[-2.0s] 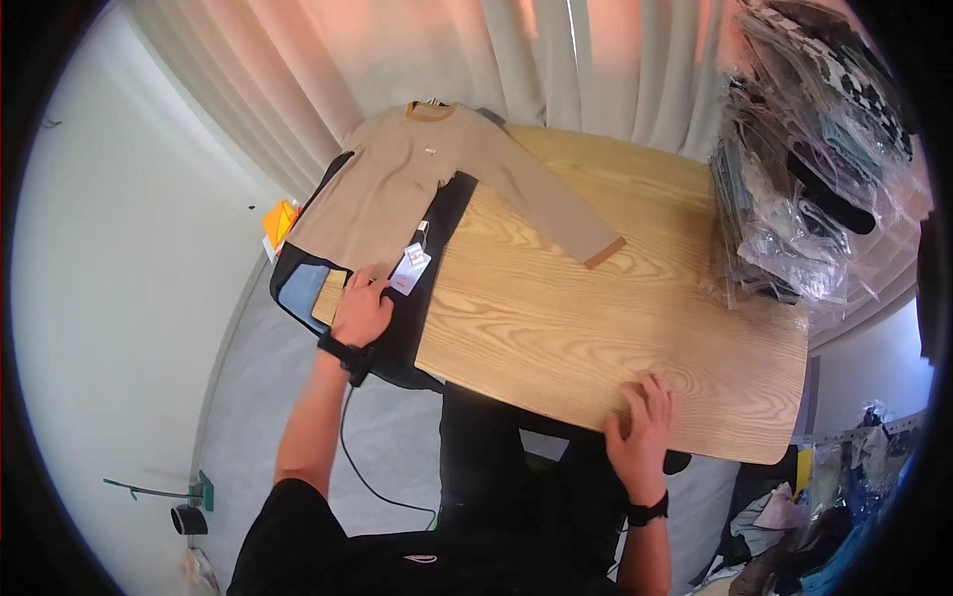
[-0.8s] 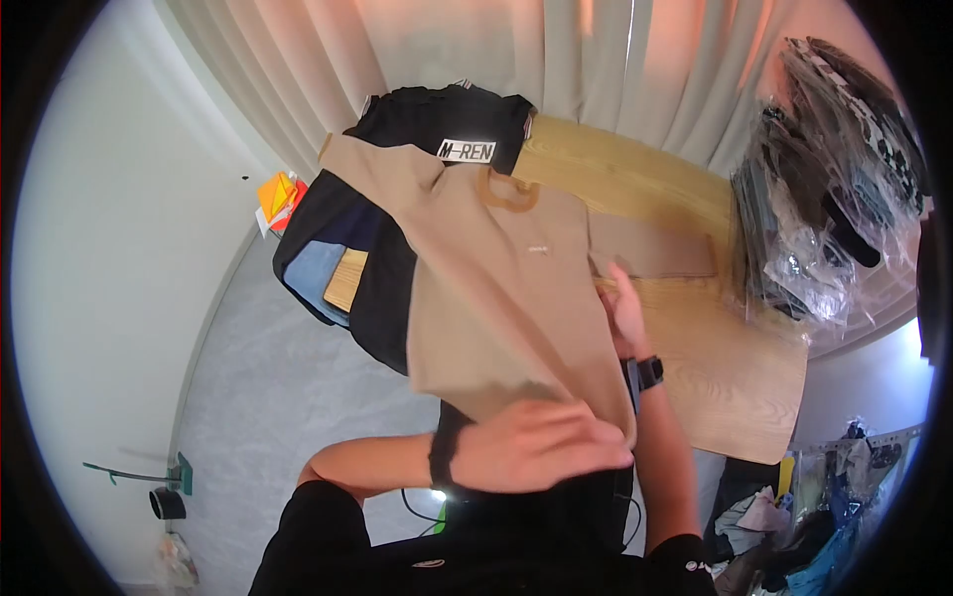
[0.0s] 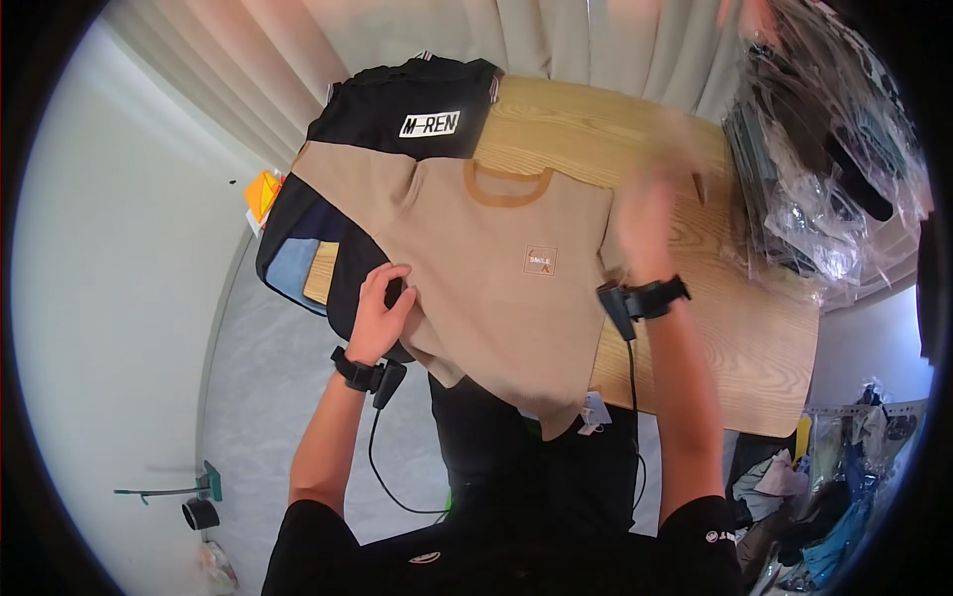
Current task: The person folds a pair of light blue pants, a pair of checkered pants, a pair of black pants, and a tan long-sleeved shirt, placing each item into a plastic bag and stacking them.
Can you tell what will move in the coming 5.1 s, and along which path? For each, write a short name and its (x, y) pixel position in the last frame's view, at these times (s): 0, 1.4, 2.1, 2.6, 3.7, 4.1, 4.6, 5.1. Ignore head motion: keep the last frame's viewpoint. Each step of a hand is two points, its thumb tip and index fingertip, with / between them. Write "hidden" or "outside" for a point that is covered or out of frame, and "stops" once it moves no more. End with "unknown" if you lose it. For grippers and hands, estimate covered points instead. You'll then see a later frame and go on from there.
tan long-sleeved shirt: (499, 283) (562, 263) (569, 262) (577, 261) (560, 265) stops
left hand: (415, 291)/(408, 269) (478, 213)/(468, 180) (498, 217)/(492, 198) (508, 143)/(493, 134) (478, 167)/(465, 164) (479, 167)/(464, 162) (453, 158)/(436, 159) (353, 155)/(358, 171)
right hand: (626, 174)/(642, 162) (686, 156)/(711, 136) (631, 410)/(635, 374) (636, 408)/(636, 374) (657, 223)/(661, 207) (666, 215)/(670, 211) stops

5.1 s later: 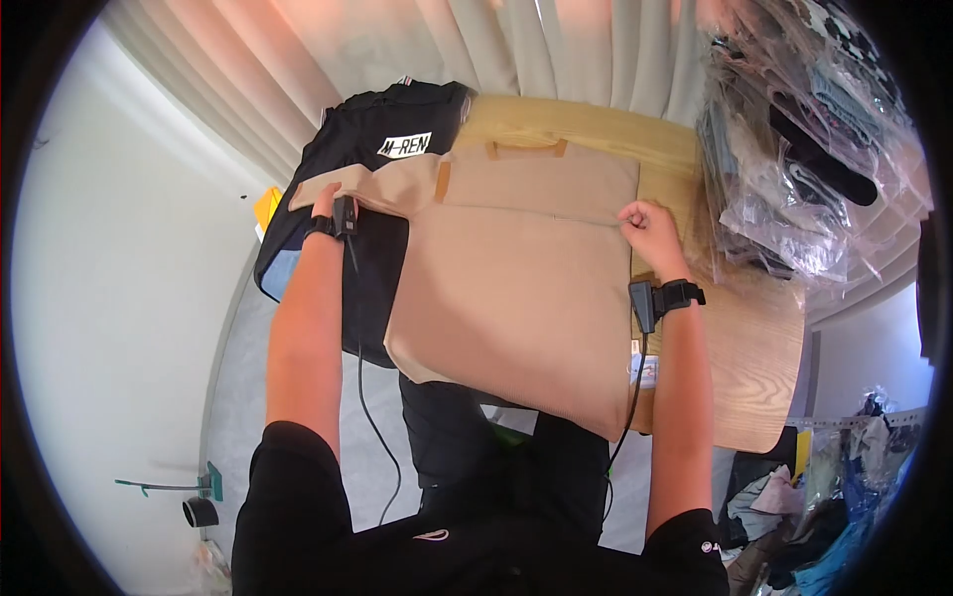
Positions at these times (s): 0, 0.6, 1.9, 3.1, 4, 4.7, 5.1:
left hand: (336, 176)/(341, 190) (411, 140)/(408, 115) (414, 182)/(418, 189) (438, 166)/(423, 182) (436, 198)/(423, 170) (400, 342)/(416, 327) (399, 373)/(416, 358)
right hand: (628, 224)/(626, 217) (628, 225)/(627, 219) (624, 217)/(624, 208) (642, 210)/(638, 189) (636, 219)/(642, 203) (633, 414)/(620, 388) (636, 432)/(626, 417)

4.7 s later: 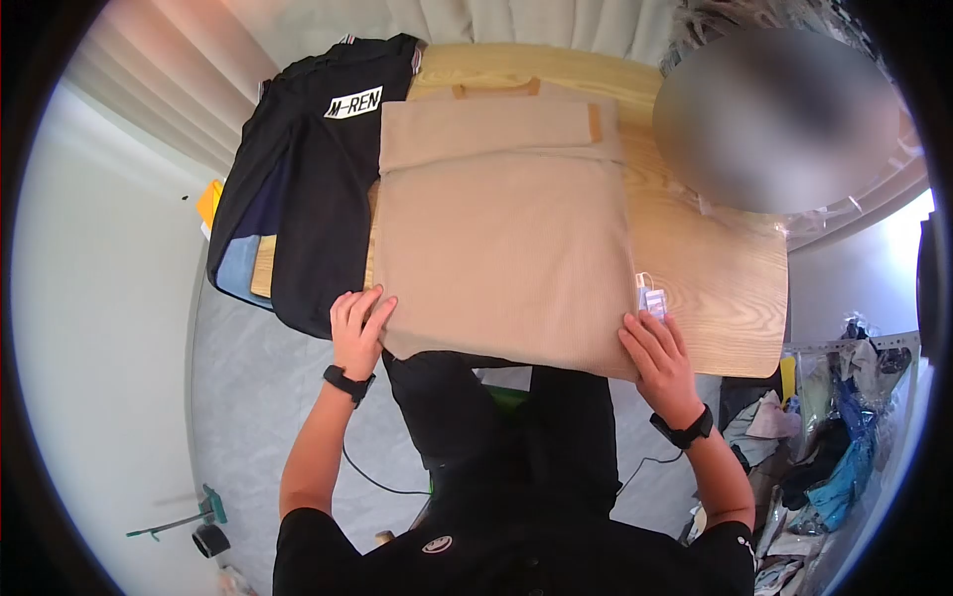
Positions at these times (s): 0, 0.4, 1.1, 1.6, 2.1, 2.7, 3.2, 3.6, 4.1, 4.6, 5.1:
tan long-sleeved shirt: (503, 226) (503, 243) (515, 219) (512, 219) (518, 227) (523, 228) (523, 225) (523, 225) (521, 228) stops
white garment hang tags: (654, 302) (654, 302) (654, 302) (654, 302) (658, 269) (674, 177) (686, 181) (683, 166) (671, 170) (674, 177) (696, 192)
left hand: (380, 317)/(397, 296) (386, 351)/(403, 331) (370, 187)/(382, 180) (394, 164)/(395, 164) (398, 174)/(394, 171) (396, 174)/(393, 169) (396, 174)/(392, 170) (396, 175)/(392, 170) (393, 176)/(390, 172) (387, 172)/(388, 167) (383, 171)/(385, 167)
right hand: (643, 354)/(628, 329) (649, 372)/(639, 358) (658, 137)/(661, 136) (639, 149)/(639, 147) (667, 246)/(683, 223) (690, 189)/(693, 183) (688, 182)/(698, 170) (686, 173)/(697, 169) (678, 173)/(682, 169) (667, 168)/(665, 171) (673, 212)/(669, 175)

